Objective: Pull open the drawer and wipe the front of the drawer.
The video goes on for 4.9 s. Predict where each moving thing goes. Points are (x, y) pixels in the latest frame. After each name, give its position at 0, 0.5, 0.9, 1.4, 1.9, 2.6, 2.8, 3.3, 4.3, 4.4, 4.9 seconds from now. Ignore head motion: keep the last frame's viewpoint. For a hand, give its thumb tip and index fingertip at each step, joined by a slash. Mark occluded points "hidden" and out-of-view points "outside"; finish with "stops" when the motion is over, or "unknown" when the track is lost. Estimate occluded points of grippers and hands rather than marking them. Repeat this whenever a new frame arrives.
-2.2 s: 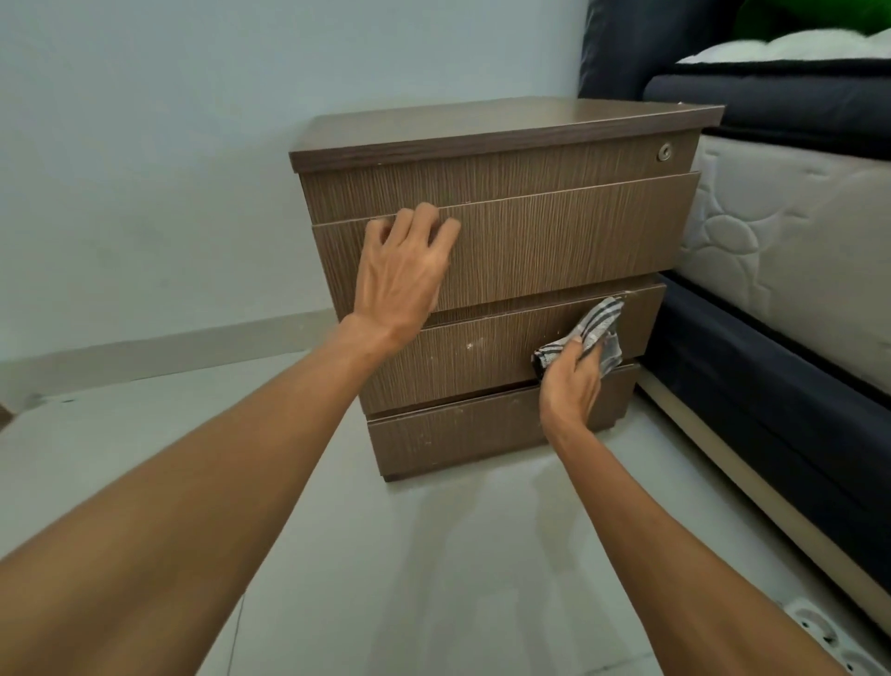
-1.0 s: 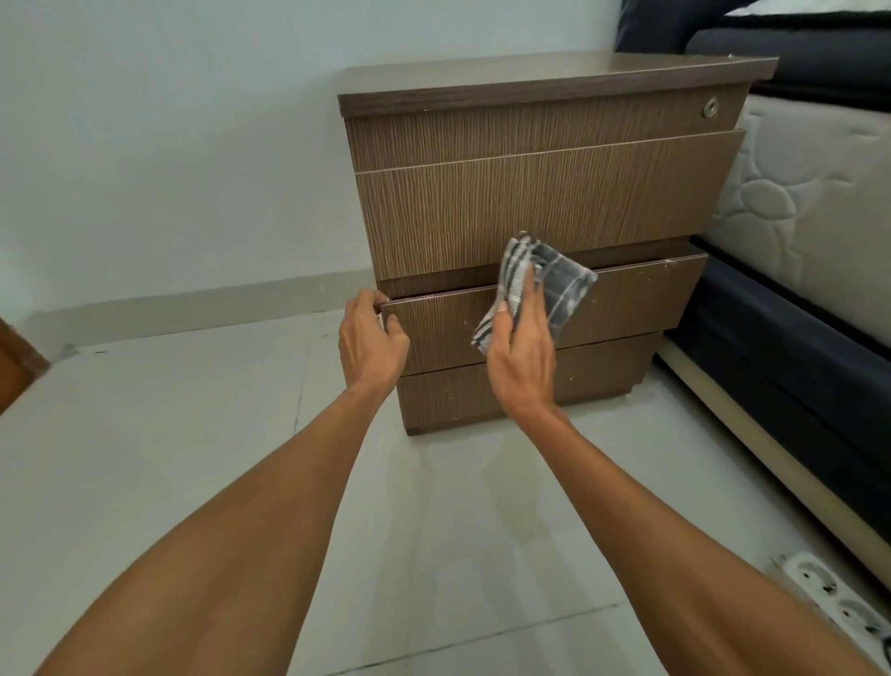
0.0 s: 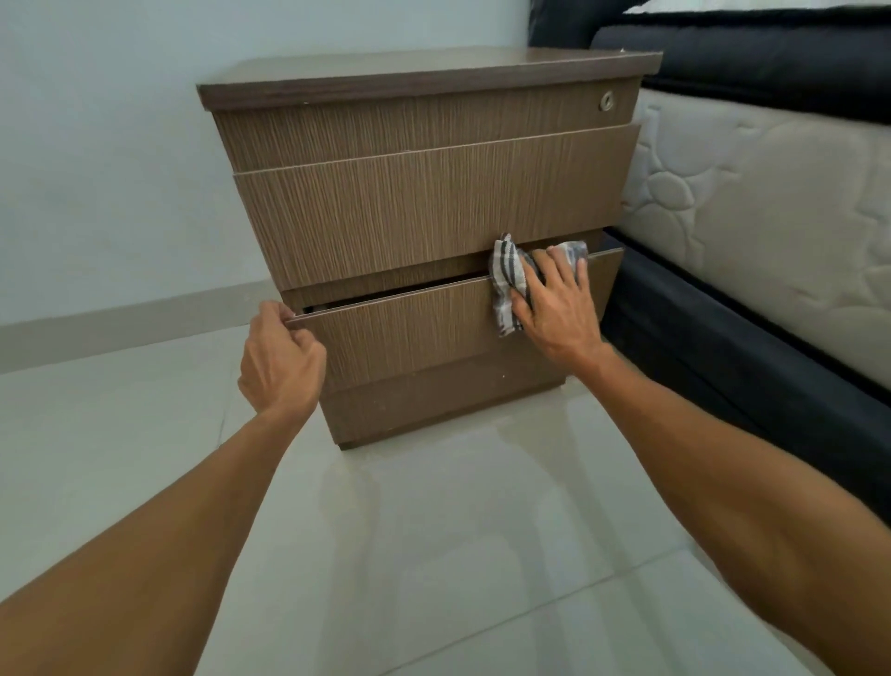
gray plaid cloth: (529, 279) (615, 274) (545, 274) (370, 309) (362, 322) (454, 310) (511, 303) (610, 277) (461, 344) (507, 335) (323, 380)
left hand: (293, 332)/(287, 319) (291, 336)/(288, 320) (293, 351)/(292, 319) (255, 313)/(277, 316) (243, 298)/(272, 308) (284, 302)/(293, 317) (306, 301)/(296, 315) (315, 295)/(292, 311) (290, 304)/(292, 311) stops
right hand: (515, 294)/(522, 262) (643, 265)/(644, 261) (482, 296)/(495, 264) (301, 360)/(317, 301) (313, 348)/(297, 318) (419, 356)/(408, 322) (473, 350)/(471, 305) (610, 288)/(615, 269) (488, 336)/(500, 327) (534, 330)/(544, 320) (341, 375)/(350, 376)

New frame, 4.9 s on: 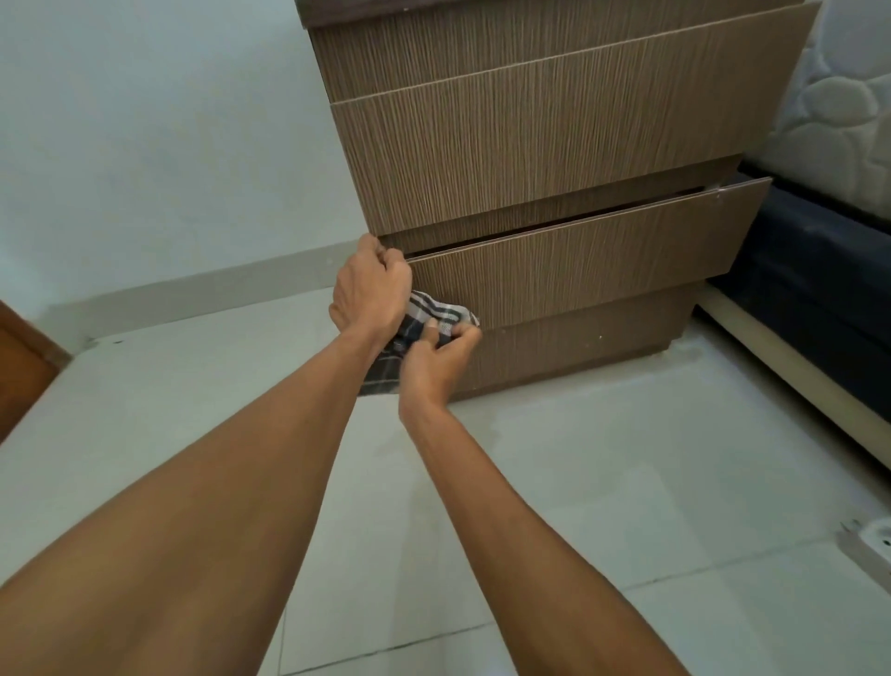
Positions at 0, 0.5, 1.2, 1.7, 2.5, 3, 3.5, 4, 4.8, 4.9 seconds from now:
gray plaid cloth: (415, 332) (547, 296) (613, 277) (737, 255) (677, 315) (590, 330) (571, 346) (462, 396) (460, 404) (472, 392)
brown wood-grain drawer: (551, 346) (551, 346) (551, 346) (551, 346) (551, 346) (551, 346) (551, 346) (558, 341) (569, 351) (569, 352)
left hand: (384, 252)/(387, 261) (383, 251)/(384, 260) (512, 239)/(494, 246) (512, 240)/(493, 248) (479, 271)/(496, 233) (479, 270)/(508, 255) (464, 306)/(483, 289) (428, 372)/(445, 333) (445, 366)/(447, 358) (456, 369)/(450, 365)
right hand: (433, 327)/(442, 328) (581, 302)/(595, 296) (576, 247)/(636, 243) (743, 259)/(785, 247) (702, 310)/(726, 308) (610, 328)/(637, 316) (586, 342)/(614, 326) (479, 398)/(497, 383) (456, 406)/(466, 391) (458, 397)/(449, 379)

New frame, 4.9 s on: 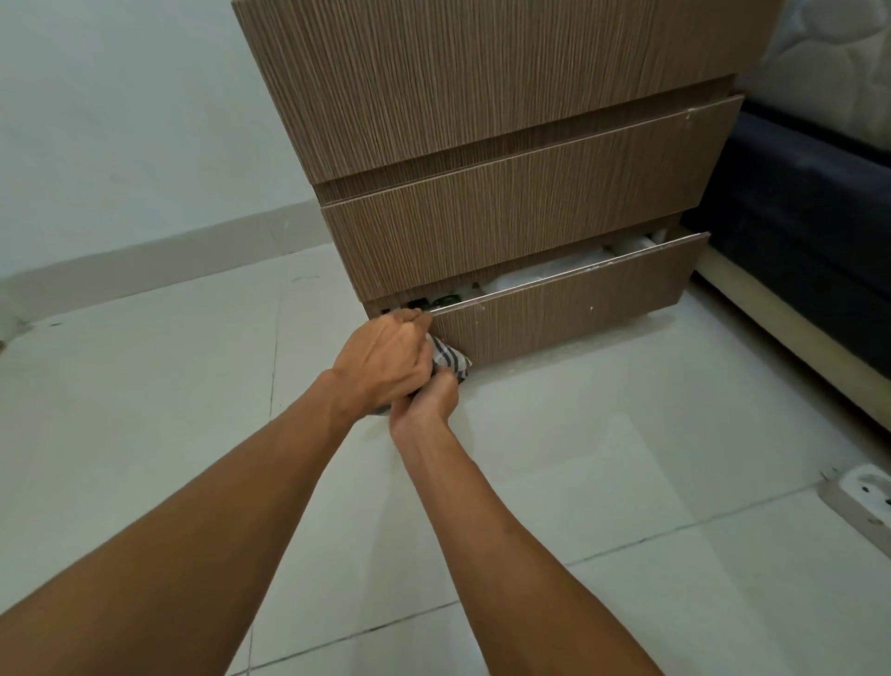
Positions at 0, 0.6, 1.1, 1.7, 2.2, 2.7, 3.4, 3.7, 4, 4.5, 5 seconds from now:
gray plaid cloth: (443, 360) (588, 305) (567, 326) (504, 353) (606, 278) (536, 285) (695, 254) (685, 266) (558, 306) (436, 347) (389, 395)
left hand: (420, 336)/(416, 332) (422, 351)/(421, 315) (417, 334)/(421, 307) (416, 337)/(424, 309) (416, 338)/(424, 306) (419, 330)/(419, 304) (421, 333)/(420, 307) (424, 334)/(422, 308) (410, 302)/(422, 311) (396, 277)/(414, 303) (433, 294)/(419, 322)
right hand: (427, 366)/(418, 347) (627, 281)/(608, 270) (583, 322)/(592, 309) (528, 342)/(521, 329) (621, 280)/(650, 245) (487, 330)/(480, 285) (689, 255)/(723, 233) (686, 262)/(712, 237) (531, 328)/(545, 273) (403, 378)/(396, 319) (408, 398)/(432, 364)

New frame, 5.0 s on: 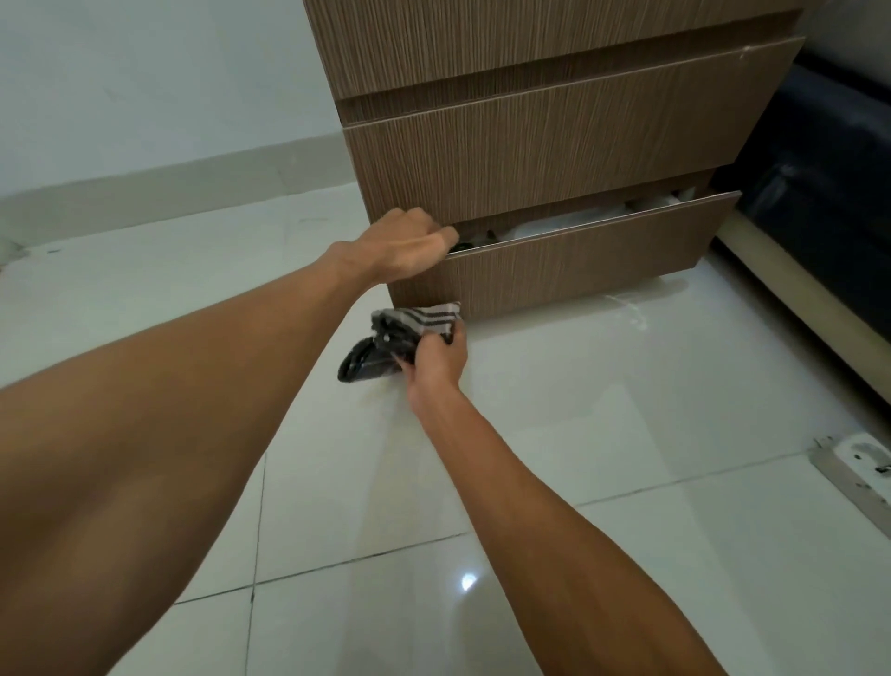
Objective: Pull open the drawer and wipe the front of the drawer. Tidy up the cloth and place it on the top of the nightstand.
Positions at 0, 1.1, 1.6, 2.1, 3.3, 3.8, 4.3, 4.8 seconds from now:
gray plaid cloth: (398, 339) (674, 260) (631, 292) (605, 315) (601, 279) (698, 240) (628, 268) (569, 262)
brown wood-grain drawer: (560, 265) (561, 266) (558, 263) (549, 253) stops
left hand: (452, 234)/(436, 263) (465, 253)/(455, 243) (453, 325)/(469, 284) (440, 309)/(463, 264) (434, 314)/(469, 270) (450, 320)/(471, 273) (545, 256)/(550, 179) (556, 263)/(557, 251)
right hand: (418, 343)/(443, 311) (715, 255)/(712, 248) (669, 288)/(659, 269) (633, 301)/(614, 282) (667, 253)/(626, 254) (747, 213)/(714, 214) (652, 255)/(618, 245) (583, 219)/(571, 186)

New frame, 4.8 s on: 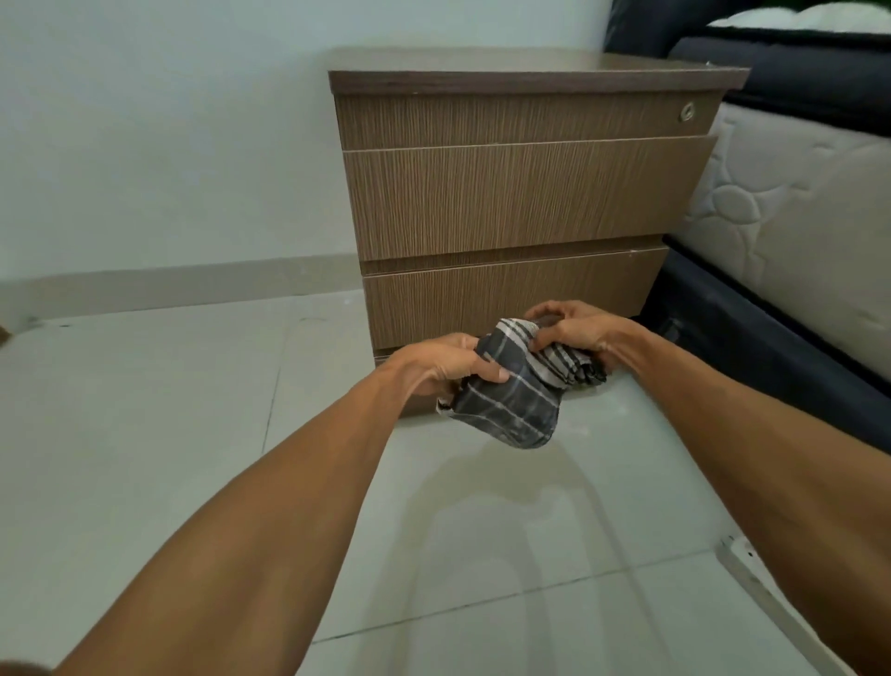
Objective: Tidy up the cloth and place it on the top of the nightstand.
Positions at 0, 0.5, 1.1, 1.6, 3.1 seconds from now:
gray plaid cloth: (518, 382) (496, 396) (527, 280) outside (402, 36)
left hand: (507, 383)/(509, 374) (499, 365)/(493, 357) (516, 241)/(495, 222) outside (370, 8)/(342, 27)
right hand: (528, 352)/(521, 327) (529, 367)/(496, 401) (573, 300)/(567, 279) outside (434, 6)/(456, 50)

